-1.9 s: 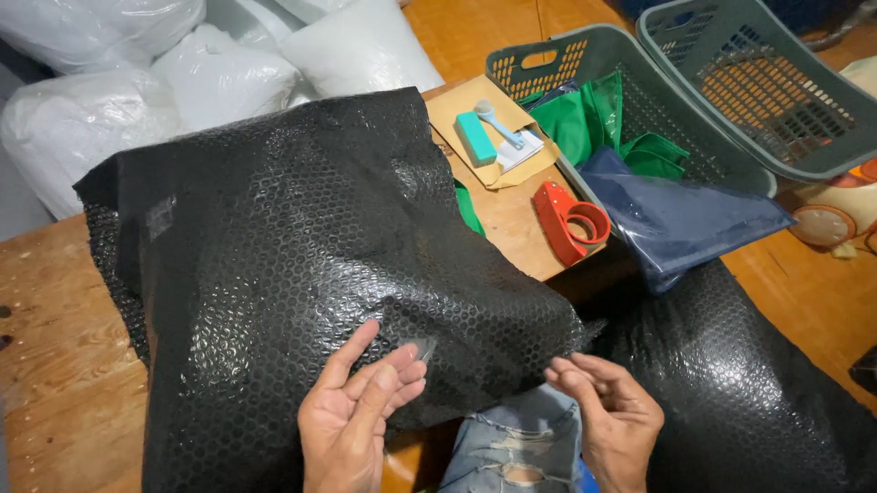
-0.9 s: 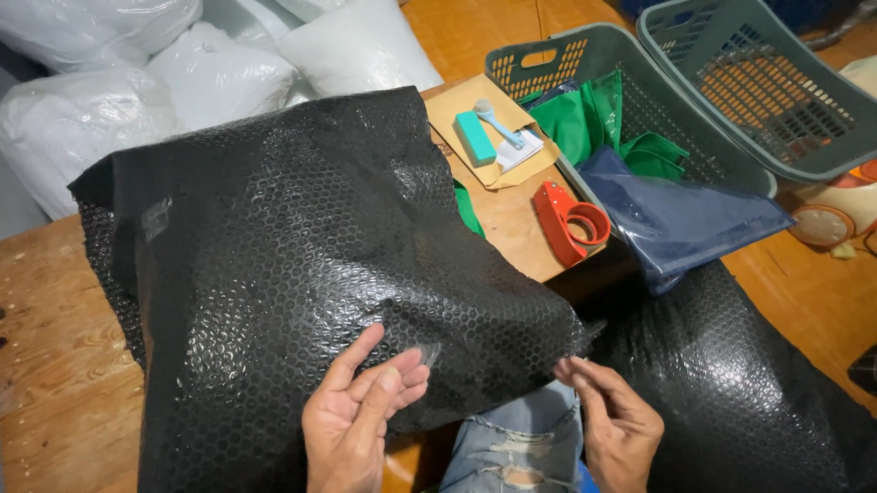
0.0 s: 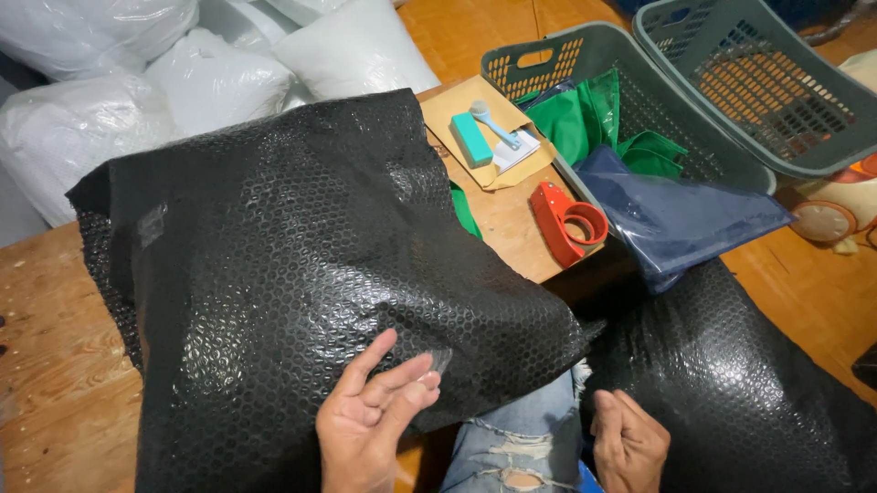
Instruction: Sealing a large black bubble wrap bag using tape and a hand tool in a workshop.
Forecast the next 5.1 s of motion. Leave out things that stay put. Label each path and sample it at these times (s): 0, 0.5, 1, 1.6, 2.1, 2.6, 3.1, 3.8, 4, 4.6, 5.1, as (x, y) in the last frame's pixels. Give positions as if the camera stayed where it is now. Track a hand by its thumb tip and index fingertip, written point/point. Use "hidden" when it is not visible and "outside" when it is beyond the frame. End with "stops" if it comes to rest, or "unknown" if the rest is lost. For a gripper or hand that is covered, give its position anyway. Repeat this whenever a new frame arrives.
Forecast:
piece of clear tape: (437, 362) (448, 376) (450, 384) (463, 401) (449, 397) (453, 384) (461, 384) (455, 370) (463, 380) (469, 391) (452, 365)
left hand: (421, 388)/(392, 336) (451, 398)/(391, 336) (456, 404)/(379, 331) (467, 415)/(399, 340) (456, 412)/(388, 327) (462, 415)/(405, 331) (457, 409)/(398, 324) (444, 384)/(438, 351) (410, 389)/(400, 328) (461, 391)/(410, 333) (435, 367)/(399, 335)
right hand: (605, 391)/(602, 444) (599, 419)/(596, 424) (600, 425)/(599, 406) (476, 397)/(493, 373) (467, 391)/(465, 352) (466, 391)/(484, 370) (489, 378)/(506, 356) (475, 375)/(498, 349) (468, 392)/(494, 378) (480, 399)/(497, 350) (485, 368)/(499, 326)

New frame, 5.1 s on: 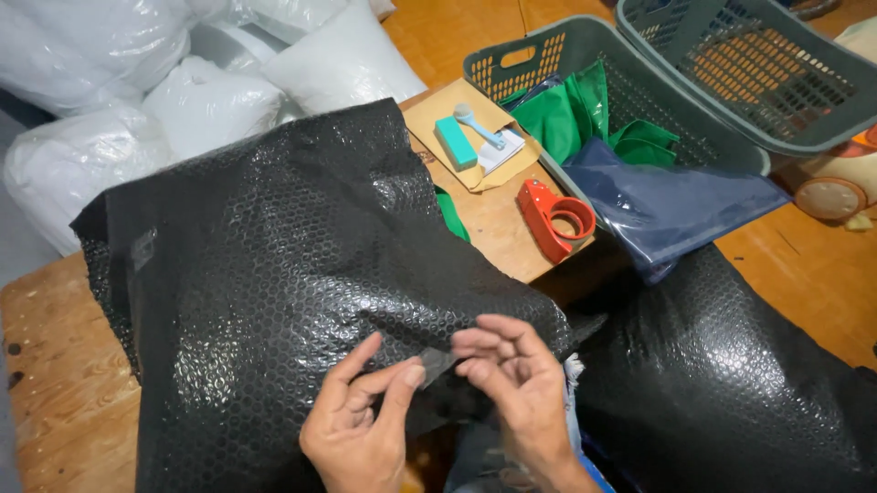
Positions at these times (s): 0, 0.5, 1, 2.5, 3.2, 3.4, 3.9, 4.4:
large black bubble wrap bag: (292, 307) (292, 307) (319, 288) (318, 263) (315, 268) (316, 268) (319, 258) (324, 265)
piece of clear tape: (434, 364) (444, 301) (440, 198) (344, 166) (338, 174) (338, 177) (337, 173) (337, 186)
left hand: (416, 367)/(381, 338) (444, 329)/(412, 281) (331, 188)/(323, 174) (326, 182)/(323, 168) (329, 188)/(323, 175) (331, 189)/(321, 175) (333, 191)/(320, 169) (331, 188)/(321, 167)
right hand: (467, 366)/(480, 324) (464, 293)/(485, 274) (447, 196)/(461, 169) (355, 157)/(363, 100) (346, 168)/(346, 116) (343, 177)/(343, 119) (346, 178)/(356, 120) (348, 183)/(344, 147)

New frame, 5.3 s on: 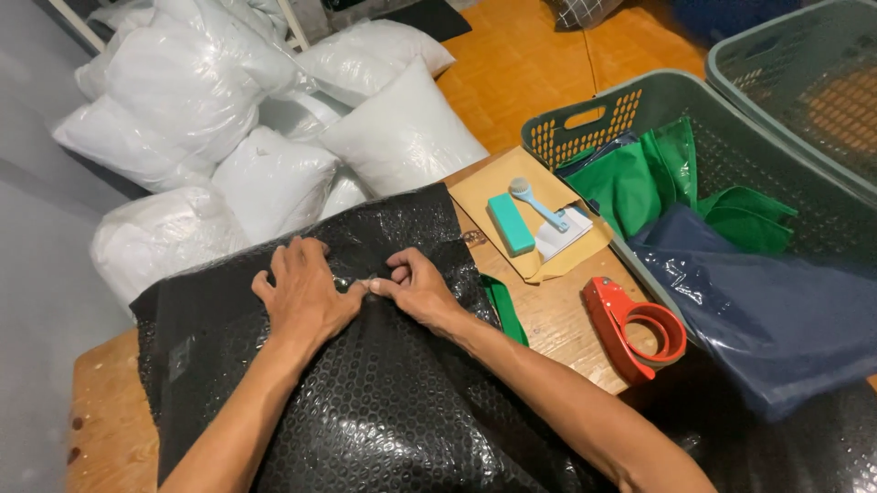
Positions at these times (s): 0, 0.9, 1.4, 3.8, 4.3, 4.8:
large black bubble wrap bag: (349, 377) (345, 378) (345, 378) (300, 409) (207, 405) (244, 429)
left hand: (359, 285)/(325, 254) (336, 265)/(322, 258) (337, 266)/(324, 259) (185, 271)/(183, 274) (70, 476)/outside (75, 472)/(116, 439)
right hand: (371, 287)/(389, 267) (368, 301)/(375, 275) (360, 303)/(375, 270) unknown

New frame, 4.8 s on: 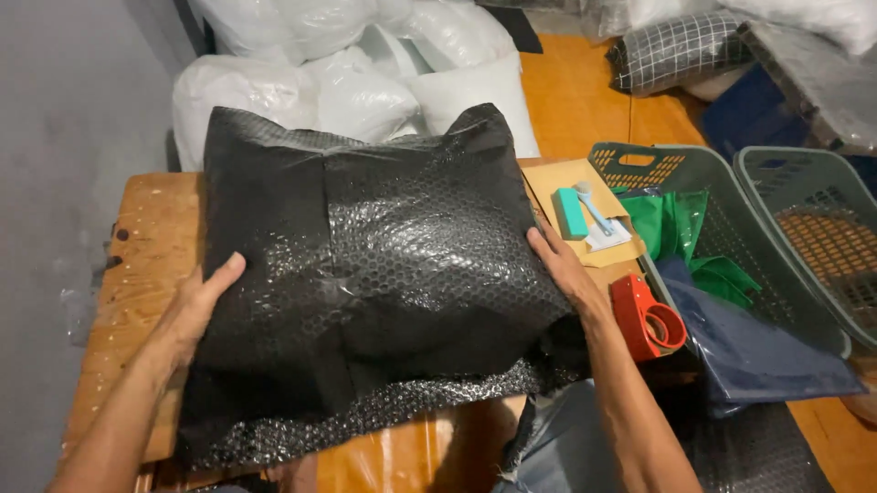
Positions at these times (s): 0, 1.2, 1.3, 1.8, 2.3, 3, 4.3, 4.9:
large black bubble wrap bag: (377, 281) (357, 248) stops
red tape dispenser: (645, 319) (645, 319) (645, 319) (645, 319) (647, 312) (549, 477) (470, 481) (478, 477)
left hand: (240, 257)/(241, 252) (304, 323)/(241, 216) (315, 340)/(289, 237) (318, 366)/(303, 256) (432, 359)/(459, 307) (445, 392)/(470, 379) (435, 421)/(412, 385) (381, 409)/(412, 372)
right hand: (530, 228)/(533, 214) (486, 261)/(518, 204) (448, 311)/(464, 232) (439, 333)/(455, 263) (623, 328)/(652, 326) outside/(547, 460) outside outside

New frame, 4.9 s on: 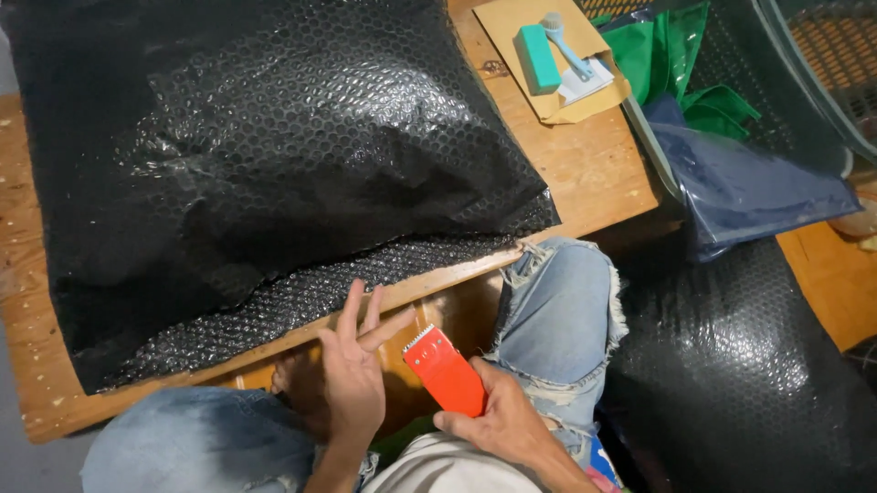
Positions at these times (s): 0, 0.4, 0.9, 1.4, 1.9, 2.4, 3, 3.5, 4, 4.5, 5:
red tape dispenser: (445, 373) (452, 365) (489, 349) (606, 158) stops
piece of clear tape: (407, 326) (430, 319) (442, 316) (455, 313) (485, 318) (495, 343) (505, 366) (511, 377) (592, 270) (571, 245) hidden
left hand: (320, 332)/(359, 282) (374, 366)/(404, 308) (464, 372)/(486, 368) (395, 371)/(395, 282) (382, 358)/(431, 276) (479, 474)/(456, 314) (498, 492)/(482, 347) (513, 445)/(509, 332) (454, 348)/(435, 272) (445, 330)/(425, 260) (441, 320)/(416, 252)
right hand: (438, 417)/(455, 395) (440, 408)/(459, 389) (471, 386)/(467, 351) (583, 174)/(608, 172) (556, 251)/(549, 232) (490, 345)/(494, 318) (494, 368)/(507, 343) (526, 385)/(544, 367) (608, 271)/(629, 266) (581, 241)/(597, 244) (624, 241)/(642, 250)

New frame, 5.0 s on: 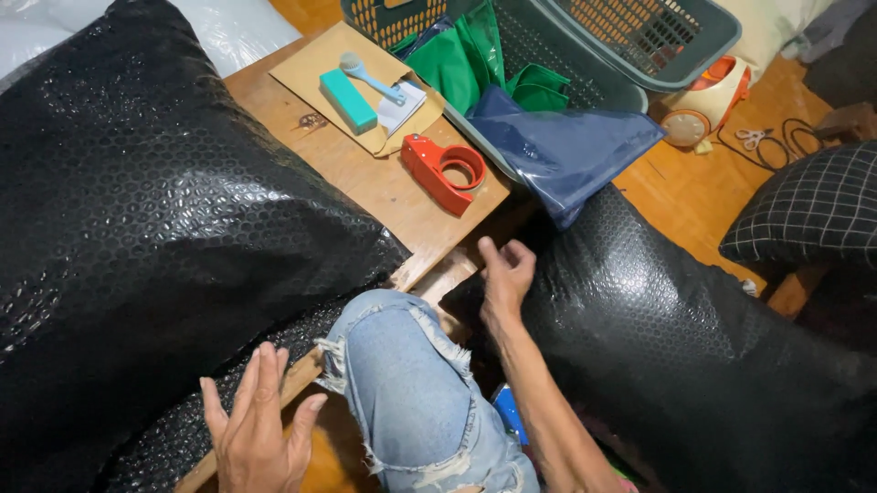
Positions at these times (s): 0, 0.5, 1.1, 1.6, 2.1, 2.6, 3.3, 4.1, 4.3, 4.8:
red tape dispenser: (443, 173) (430, 166) (341, 422) (339, 445) (345, 453) (352, 449) (348, 450) (340, 446) (345, 451) (345, 450)
left hand: (322, 397)/(263, 344) (279, 392)/(275, 355) (146, 453)/(264, 367) (264, 404)/(262, 373) (273, 406)/(262, 377) (273, 403)/(262, 374) (249, 403)/(258, 371) (266, 413)/(251, 370) (185, 423)/(261, 381) (164, 428)/(246, 367)
right hand: (483, 238)/(506, 238) (422, 192)/(441, 192) (348, 442)/(345, 427) (341, 476)/(354, 459) (349, 488)/(352, 472) outside/(352, 470) outside/(361, 474) outside/(352, 468) outside/(353, 472) outside/(357, 467)

